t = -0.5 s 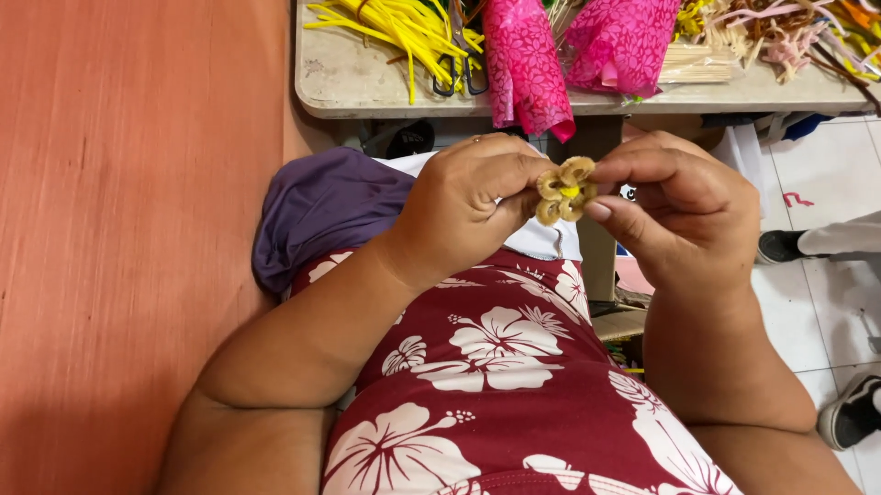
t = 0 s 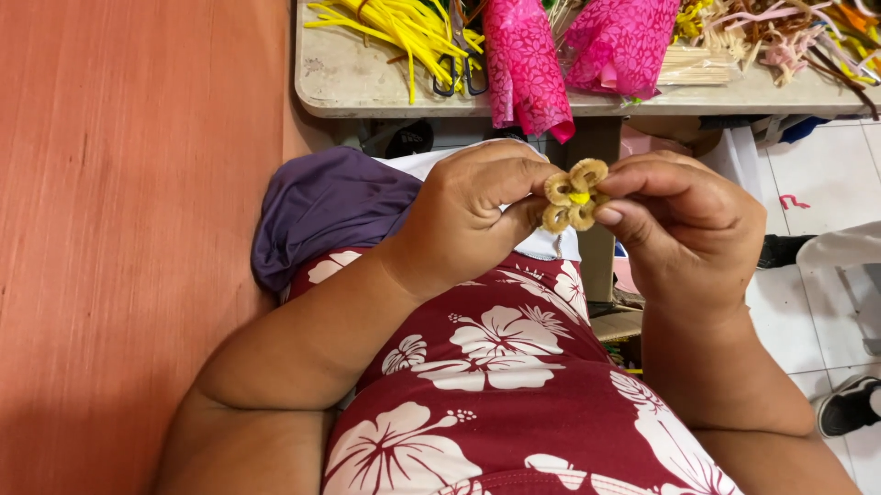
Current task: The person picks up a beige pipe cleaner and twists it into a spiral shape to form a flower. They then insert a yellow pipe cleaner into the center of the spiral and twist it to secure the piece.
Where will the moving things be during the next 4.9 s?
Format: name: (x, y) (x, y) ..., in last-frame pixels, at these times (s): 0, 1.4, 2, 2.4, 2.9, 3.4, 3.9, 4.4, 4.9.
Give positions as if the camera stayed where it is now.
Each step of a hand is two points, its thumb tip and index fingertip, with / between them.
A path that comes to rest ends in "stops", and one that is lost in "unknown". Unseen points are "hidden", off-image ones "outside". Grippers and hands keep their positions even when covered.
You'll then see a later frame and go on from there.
beige pipe cleaner flower with yellow center and stem: (577, 197) (559, 199) (561, 205) (575, 196) (516, 84) (514, 73) (432, 105) stops
left hand: (565, 199)/(570, 188) (562, 193)/(538, 197) (569, 200)/(542, 202) (582, 198)/(551, 193) (527, 94)/(524, 97) (529, 81)/(519, 74) (441, 106)/(442, 106) (443, 112)/(446, 111) (434, 119)/(433, 123)
right hand: (594, 209)/(610, 184) (586, 247)/(620, 199) (583, 222)/(597, 200) (577, 251)/(642, 139) (570, 152)/(572, 100) (527, 109)/(528, 103) (450, 134)/(453, 124) (451, 134)/(446, 140) (439, 129)/(449, 112)

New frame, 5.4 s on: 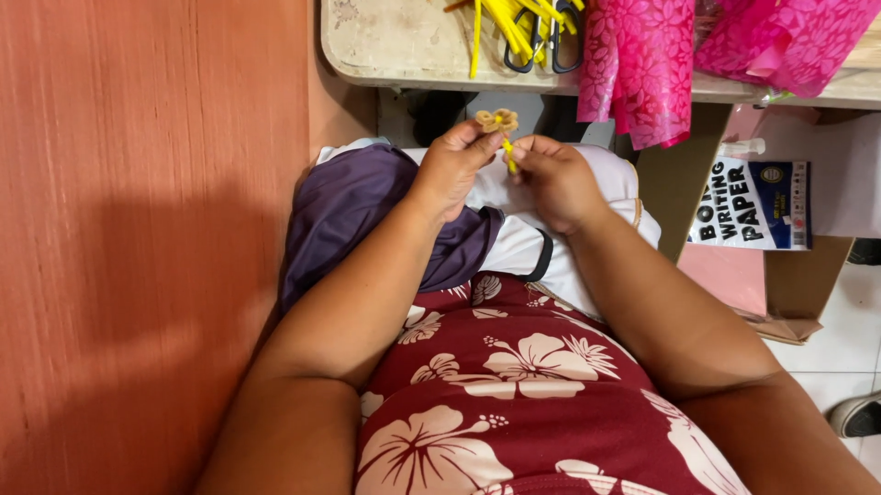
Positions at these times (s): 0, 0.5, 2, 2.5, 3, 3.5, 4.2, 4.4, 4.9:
beige pipe cleaner flower with yellow center and stem: (498, 124) (484, 111) (472, 111) (492, 123) (476, 110) (484, 117) (497, 123) (507, 127) (499, 121)
left hand: (512, 129)/(510, 120) (494, 125)/(490, 126) (489, 127)/(481, 128) (510, 138)/(506, 135) (494, 126)/(488, 128) (504, 132)/(501, 137) (518, 138)/(511, 142) (530, 151)/(524, 152) (520, 136)/(512, 141)
right hand: (515, 152)/(511, 156) (496, 157)/(515, 130) (503, 149)/(515, 139) (505, 142)/(507, 139) (504, 151)/(507, 135) (502, 144)/(508, 146) (526, 146)/(520, 149) (529, 152)/(522, 158) (518, 146)/(527, 142)

